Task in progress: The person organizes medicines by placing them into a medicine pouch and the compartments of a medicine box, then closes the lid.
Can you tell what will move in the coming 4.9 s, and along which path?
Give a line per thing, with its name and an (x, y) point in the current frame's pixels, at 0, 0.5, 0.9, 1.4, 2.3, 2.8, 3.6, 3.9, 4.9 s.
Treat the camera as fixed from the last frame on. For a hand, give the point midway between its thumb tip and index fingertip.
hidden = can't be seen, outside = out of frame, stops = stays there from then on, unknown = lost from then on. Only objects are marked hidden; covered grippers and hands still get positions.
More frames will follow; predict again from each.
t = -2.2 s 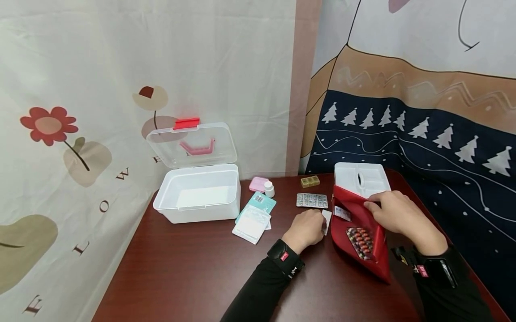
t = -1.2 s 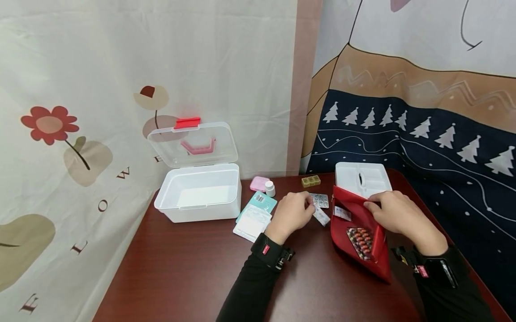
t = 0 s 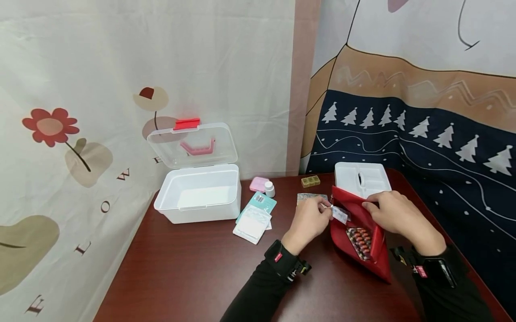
red zip pouch: (361, 234) (361, 234) (361, 234) (361, 233) (361, 233) (358, 232) (335, 224) stops
blister pack of red and yellow capsules: (311, 198) (311, 198) (311, 198) (319, 200) (320, 204) (313, 210) (296, 202) (295, 199) (318, 212)
left hand: (333, 209) (338, 209) (322, 203) (316, 205) (314, 208) (311, 213) (296, 201) (293, 198) (317, 213)
right hand: (366, 207) (366, 208) (366, 207) (367, 206) (366, 207) (361, 207) (342, 199) (337, 200) (336, 200)

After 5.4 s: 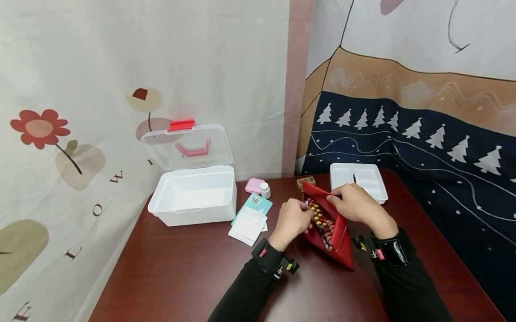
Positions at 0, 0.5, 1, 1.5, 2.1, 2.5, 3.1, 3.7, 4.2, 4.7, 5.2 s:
white and blue medicine packet: (248, 225) (248, 225) (248, 225) (256, 232) (250, 227) (249, 226) (250, 211) (263, 199) (288, 200) (307, 217) (316, 218)
left hand: (315, 214) (319, 214) (300, 202) (263, 210) (259, 226) (256, 219) (246, 209) (258, 195) (279, 195) (299, 209) (310, 212)

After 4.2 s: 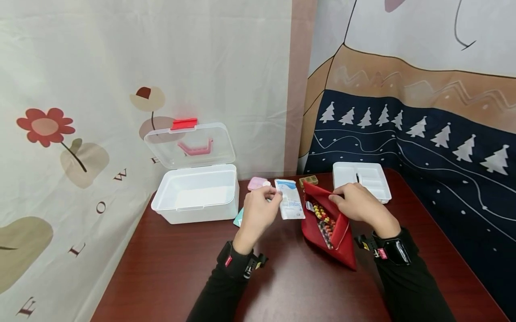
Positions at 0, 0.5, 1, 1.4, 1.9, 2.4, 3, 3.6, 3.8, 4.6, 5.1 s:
white and blue medicine packet: (289, 199) (310, 216) (318, 217) stops
red and white wipe sachets: (261, 224) (261, 224) (261, 224) (261, 224) (261, 224) (261, 224) (261, 224) (261, 221) (261, 221) (264, 218) (275, 203)
left hand: (281, 194) (302, 208) (313, 211) (318, 214) (319, 216) (317, 214) (271, 214) (261, 226) (261, 227) (262, 213) (271, 196)

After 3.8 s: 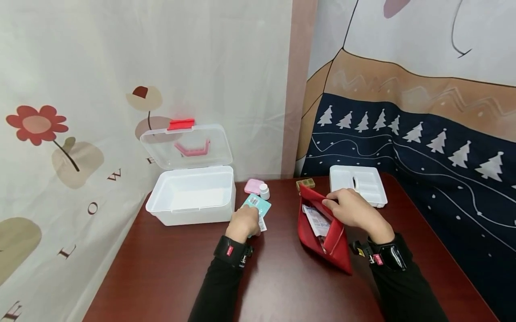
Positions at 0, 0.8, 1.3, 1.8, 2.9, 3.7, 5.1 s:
red and white wipe sachets: (260, 224) (261, 221) (271, 206) (303, 212) (316, 225) stops
left hand: (257, 230) (259, 215) (268, 199) (296, 207) (315, 217) (309, 213) (257, 214)

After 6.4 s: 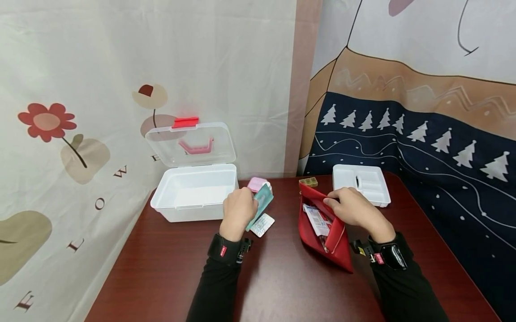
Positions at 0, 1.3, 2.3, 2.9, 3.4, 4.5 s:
teal medicine packet: (260, 203) (299, 214) (317, 218) stops
left hand: (252, 204) (291, 208) (314, 215) (313, 214) (276, 199) (266, 226)

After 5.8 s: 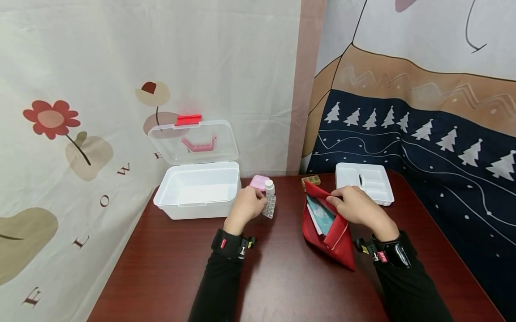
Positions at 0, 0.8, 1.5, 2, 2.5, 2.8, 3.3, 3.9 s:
red zip pouch: (329, 226) (328, 226) (329, 226) (329, 226) (328, 226) (328, 226) (328, 223) (312, 220)
silver blister pack of small tablets: (269, 205) (303, 206) (318, 214) (324, 213) (326, 212) (326, 212) (326, 212) hidden
left hand: (265, 204) (298, 204) (319, 214) (321, 214) (305, 209) (305, 224) (307, 222) (302, 213)
right hand: (330, 203) (329, 202) (329, 202) (329, 202) (329, 203) (330, 202) (330, 198) (316, 197)

